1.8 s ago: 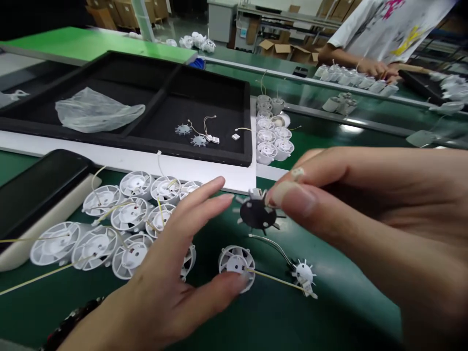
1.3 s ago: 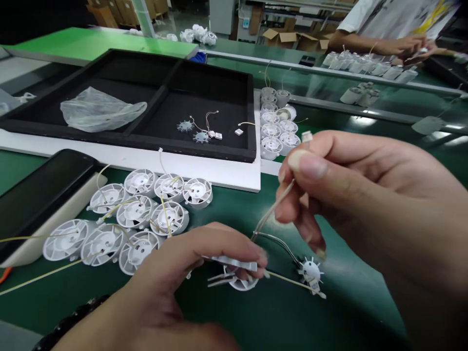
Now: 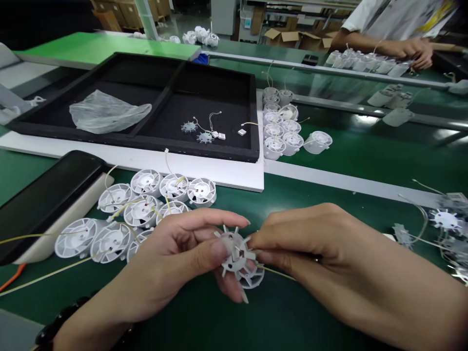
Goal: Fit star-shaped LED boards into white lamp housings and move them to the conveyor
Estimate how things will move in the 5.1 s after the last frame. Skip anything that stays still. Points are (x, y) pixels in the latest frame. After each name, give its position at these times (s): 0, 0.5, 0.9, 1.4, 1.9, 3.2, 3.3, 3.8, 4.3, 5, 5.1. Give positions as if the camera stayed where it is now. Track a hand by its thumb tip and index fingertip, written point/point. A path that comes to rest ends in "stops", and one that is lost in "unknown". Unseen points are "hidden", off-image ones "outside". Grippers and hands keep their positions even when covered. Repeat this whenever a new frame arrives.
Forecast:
white lamp housing: (249, 271) (250, 269) (249, 263) (249, 263) (249, 265) (300, 206) (303, 202) stops
white lamp housing: (202, 193) (202, 193) (202, 193) (202, 193) (202, 193) (202, 193) (203, 192) (263, 240) (269, 237) (245, 261) (246, 260)
star-shaped LED board: (235, 251) (250, 265) (250, 263) (249, 262) (251, 264) (302, 203) (306, 199) stops
left hand: (237, 244)/(253, 226) (267, 286)/(267, 244) (253, 282)/(259, 245) (254, 283)/(255, 247) (256, 280)/(260, 251) (218, 220)/(217, 203) (222, 225)/(219, 211) (239, 258)/(239, 268) (221, 244)/(232, 261) (253, 268)/(247, 249) (258, 278)/(242, 255)
right hand: (257, 257)/(251, 302) (254, 259)/(277, 292) (263, 261)/(287, 293) (266, 262)/(285, 289) (293, 290)/(282, 305) unknown

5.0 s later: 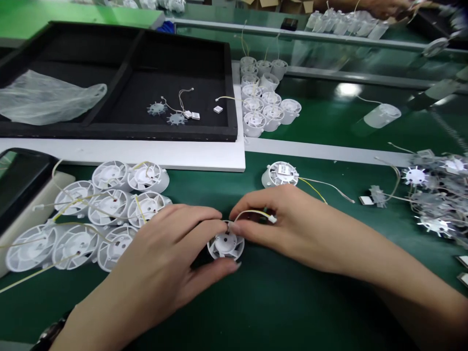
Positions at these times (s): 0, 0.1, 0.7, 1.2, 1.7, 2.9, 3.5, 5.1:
white lamp housing: (226, 243) (227, 242) (228, 240) (237, 248) (237, 248) (237, 251) (239, 250) (263, 194)
star-shaped LED board: (297, 239) (297, 239) (297, 239) (266, 217) (218, 238) (241, 251) (242, 250) (265, 191)
left hand: (231, 249)/(227, 231) (237, 258)/(223, 238) (233, 256)/(236, 230) (245, 282)/(236, 199) (223, 236)/(231, 206) (233, 264)/(243, 218) (239, 258)/(243, 232) (187, 215)/(181, 226)
right hand: (234, 222)/(231, 235) (231, 211)/(231, 231) (294, 225)/(306, 241) (281, 188)/(310, 214) (205, 236)/(199, 211) (236, 236)/(264, 260) (250, 229)/(265, 243) (286, 208)/(302, 233)

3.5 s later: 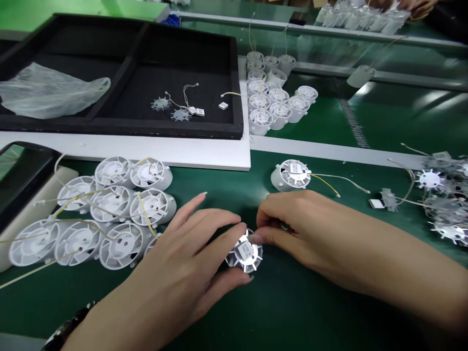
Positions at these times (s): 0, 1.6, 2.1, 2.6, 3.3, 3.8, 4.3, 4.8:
white lamp housing: (244, 252) (268, 194) stops
white lamp housing: (151, 248) (151, 248) (162, 258) (208, 274) (231, 270) (229, 267) (218, 285) (209, 311)
star-shaped LED board: (246, 252) (271, 191) stops
star-shaped LED board: hidden hidden hidden hidden hidden hidden (467, 133) outside
star-shaped LED board: hidden hidden hidden hidden hidden hidden (331, 175) (315, 180)
left hand: (244, 261)/(248, 233) (191, 215)/(184, 226) unknown
right hand: (255, 230)/(270, 245) (293, 209)/(310, 236) (185, 284)/(178, 280) (239, 287)/(216, 262) (257, 267)/(249, 269) (410, 181)/(429, 174) outside outside

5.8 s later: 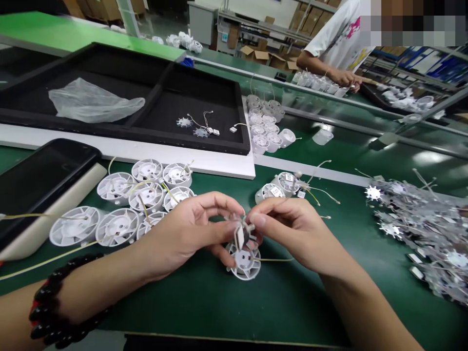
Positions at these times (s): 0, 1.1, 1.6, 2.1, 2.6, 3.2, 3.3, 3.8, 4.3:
white lamp housing: (245, 261) (250, 258) (248, 260) (246, 264) (240, 192) stops
star-shaped LED board: (244, 232) (249, 256) (246, 259) (247, 263) (242, 189) stops
star-shaped LED board: (302, 188) (302, 188) (302, 188) (302, 188) (307, 183) (317, 170) (254, 207) (246, 228) (248, 243)
left hand: (253, 224)/(247, 218) (244, 270)/(272, 238) (248, 277)/(278, 248) (250, 279)/(278, 257) unknown
right hand: (242, 225)/(248, 230) (258, 259)/(275, 282) (255, 258)/(277, 279) (267, 256)/(287, 279) (279, 190)/(277, 197) (304, 204)/(272, 203) (276, 223)/(259, 209) (262, 204)/(254, 199) (242, 243)/(245, 249)

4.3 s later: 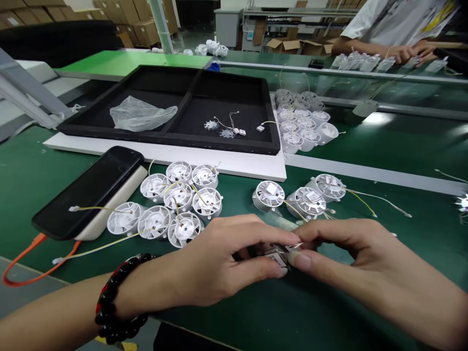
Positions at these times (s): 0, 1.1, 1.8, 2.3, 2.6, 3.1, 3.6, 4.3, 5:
white lamp housing: (208, 203) (235, 215) (266, 247) (271, 250) (269, 249) (267, 249) (266, 250) (265, 246) (262, 246)
star-shaped LED board: (280, 253) (275, 330) (281, 285) (277, 250) (272, 248) (271, 249) (267, 249) (266, 245) (264, 243)
left hand: (284, 263)/(301, 246) (232, 233)/(243, 231) (266, 261)/(256, 249) (278, 262)/(283, 233) (275, 265)/(278, 237) (268, 255)/(279, 241) (265, 265)/(285, 234) (279, 263)/(277, 237) (274, 266)/(279, 236)
right hand: (274, 254)/(276, 260) (269, 314)/(269, 330) (285, 275)/(294, 299) (274, 238)/(285, 262) (272, 243)/(301, 273) (272, 249)/(309, 285) (287, 259)/(291, 272) (303, 250)/(304, 270) (289, 238)/(298, 264)

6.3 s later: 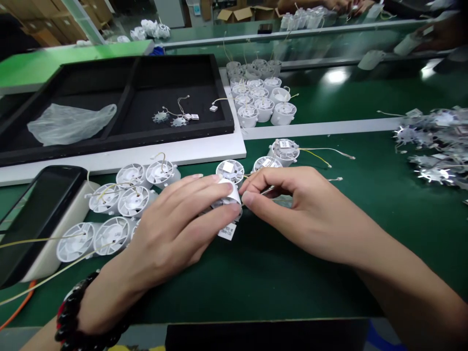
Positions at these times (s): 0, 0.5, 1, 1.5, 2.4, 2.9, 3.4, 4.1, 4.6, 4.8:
white lamp housing: (230, 173) (230, 173) (230, 173) (249, 162) (309, 121) stops
white lamp housing: (227, 197) (222, 216) (320, 168) stops
white lamp housing: (163, 174) (163, 174) (163, 174) (163, 174) (176, 180) (207, 206) (237, 232) (232, 245) stops
star-shaped LED board: (230, 170) (230, 170) (230, 170) (249, 158) (311, 116) stops
star-shaped LED board: (227, 214) (218, 212) (322, 163) stops
star-shaped LED board: hidden hidden hidden hidden hidden hidden hidden (217, 203) (215, 219) (206, 225)
left hand: (212, 213)/(237, 214) (227, 230)/(235, 203) (219, 220)/(229, 218) (208, 244)/(229, 249) (198, 216)/(222, 198) unknown
right hand: (245, 193)/(245, 213) (249, 200)/(246, 213) (286, 183)/(294, 189) (246, 176)/(238, 160) (204, 186)/(200, 191) (429, 148)/(427, 144) outside (215, 172)/(221, 188) (225, 193)/(227, 214) (226, 192)/(230, 213)

